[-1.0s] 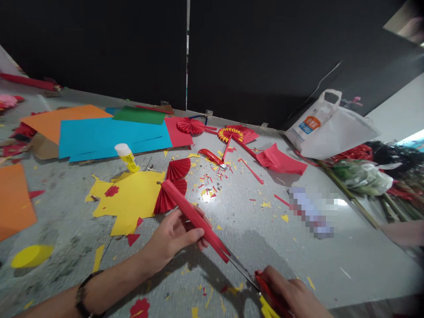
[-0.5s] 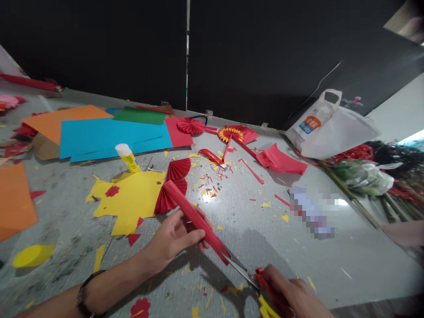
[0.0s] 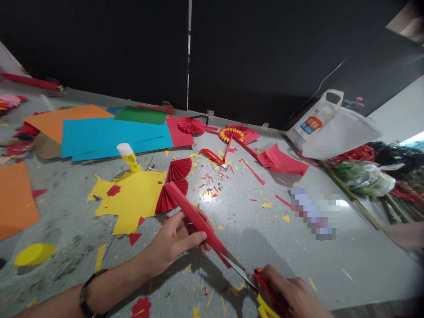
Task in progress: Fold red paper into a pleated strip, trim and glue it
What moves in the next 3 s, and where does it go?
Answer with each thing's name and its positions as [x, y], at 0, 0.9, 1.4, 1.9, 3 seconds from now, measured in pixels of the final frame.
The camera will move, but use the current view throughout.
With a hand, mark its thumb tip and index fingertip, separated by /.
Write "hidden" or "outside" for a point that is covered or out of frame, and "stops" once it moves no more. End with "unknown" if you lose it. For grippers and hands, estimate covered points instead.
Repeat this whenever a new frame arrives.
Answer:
left hand: [208, 234]/[205, 223] [208, 236]/[205, 224] [210, 243]/[207, 231] [210, 243]/[207, 230] [210, 247]/[207, 233]

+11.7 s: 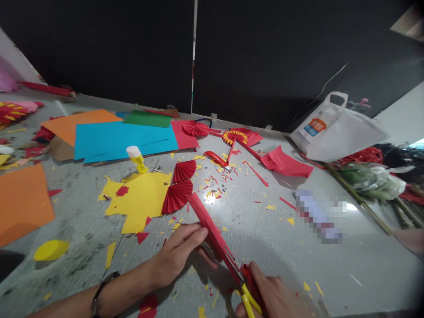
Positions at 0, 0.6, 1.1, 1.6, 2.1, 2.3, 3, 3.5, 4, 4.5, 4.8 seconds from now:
pleated red paper strip: [214, 235] [215, 236] [216, 241] [216, 237] [215, 239] [215, 238] [219, 240] [218, 236] [216, 229] [219, 235] [219, 244]
scissors with red and yellow handles: [242, 284] [245, 283] [244, 281] [242, 278] [236, 277] [235, 277] [256, 214] [257, 207] stops
left hand: [212, 228]/[211, 253] [213, 229]/[206, 254] [216, 236]/[211, 264] [217, 240]/[211, 266] [219, 243]/[213, 270] [220, 242]/[213, 269] [217, 239]/[216, 261] [217, 236]/[218, 247] [203, 221]/[203, 209] [205, 236]/[209, 246] [207, 252]/[209, 261]
right hand: [242, 303]/[243, 285] [237, 299]/[244, 285] [234, 299]/[243, 285] [240, 294]/[244, 278] [235, 299]/[236, 284] [232, 295]/[234, 283] [259, 220]/[264, 221] [227, 249]/[222, 251] [240, 236]/[234, 238] [239, 231]/[228, 233] [236, 245]/[227, 247]

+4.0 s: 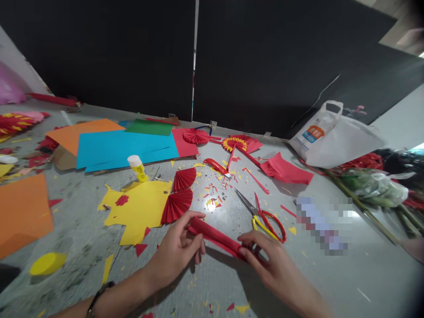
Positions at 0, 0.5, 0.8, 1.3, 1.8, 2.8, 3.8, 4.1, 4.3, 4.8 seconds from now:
pleated red paper strip: [217, 238] [221, 245] [221, 255] [217, 249] [223, 250] [215, 235] [214, 239] [215, 238] [215, 237] [218, 231]
yellow glue stick: [138, 169] [138, 169] [138, 169] [138, 169] [138, 169] [239, 229] [251, 221] [236, 242] [229, 256] [207, 251]
left hand: [204, 231]/[204, 218] [207, 246]/[210, 256] [208, 263]/[210, 273] [206, 256]/[217, 262] [203, 256]/[204, 267] [205, 260]/[205, 269] [196, 269]/[214, 247] [193, 273]/[217, 247] [194, 273]/[218, 247] [189, 259]/[213, 254]
right hand: [241, 246]/[236, 249] [241, 240]/[230, 243] [238, 256]/[229, 258] [227, 250]/[219, 252] [155, 176]/[134, 171] [231, 242]/[227, 224] [257, 207]/[238, 226] [226, 250]/[228, 245] [213, 271]/[214, 255] [199, 271]/[197, 266]

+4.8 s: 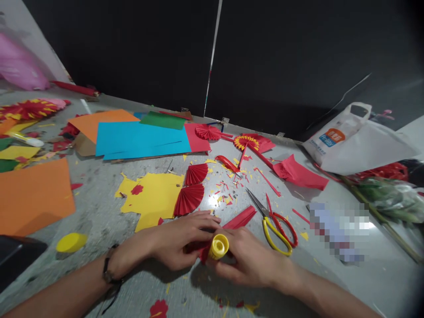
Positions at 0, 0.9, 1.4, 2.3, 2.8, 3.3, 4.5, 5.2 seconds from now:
pleated red paper strip: [229, 228] [228, 227] [229, 226] [228, 227] [224, 235] [225, 234] [225, 230] [223, 234]
yellow glue stick: [219, 247] [225, 250] [225, 252] [223, 255] [254, 231] [259, 236] [227, 243] [242, 228]
left hand: [199, 253]/[223, 251] [200, 254]/[223, 252] [198, 252]/[222, 252] [200, 252]/[223, 252] [206, 258]/[224, 249] [210, 282]/[223, 256] [207, 281]/[216, 263] [207, 273]/[210, 265]
right hand: [210, 265]/[208, 261] [219, 267]/[216, 263] [218, 268]/[217, 262] [217, 274]/[214, 264] [242, 241]/[238, 237] [244, 243]/[240, 239] [222, 259]/[222, 254] [235, 238]/[240, 240]

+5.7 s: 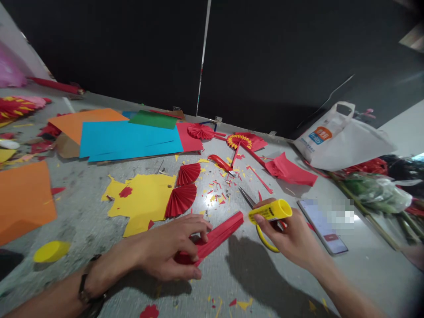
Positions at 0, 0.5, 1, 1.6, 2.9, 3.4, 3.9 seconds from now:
yellow glue stick: [271, 211] [238, 227] [253, 217] [252, 219] [256, 217] [294, 209] [186, 161]
left hand: [199, 283]/[192, 272] [199, 286]/[193, 271] [200, 281]/[190, 269] [200, 279]/[192, 270] [199, 281]/[191, 272] [199, 279]/[191, 271] [204, 271]/[189, 268]
right hand: [252, 215]/[251, 219] [230, 234]/[238, 242] [242, 221]/[248, 228] [244, 224]/[245, 227] [245, 222]/[249, 228] [282, 219]/[279, 192] [173, 167]/[179, 154]

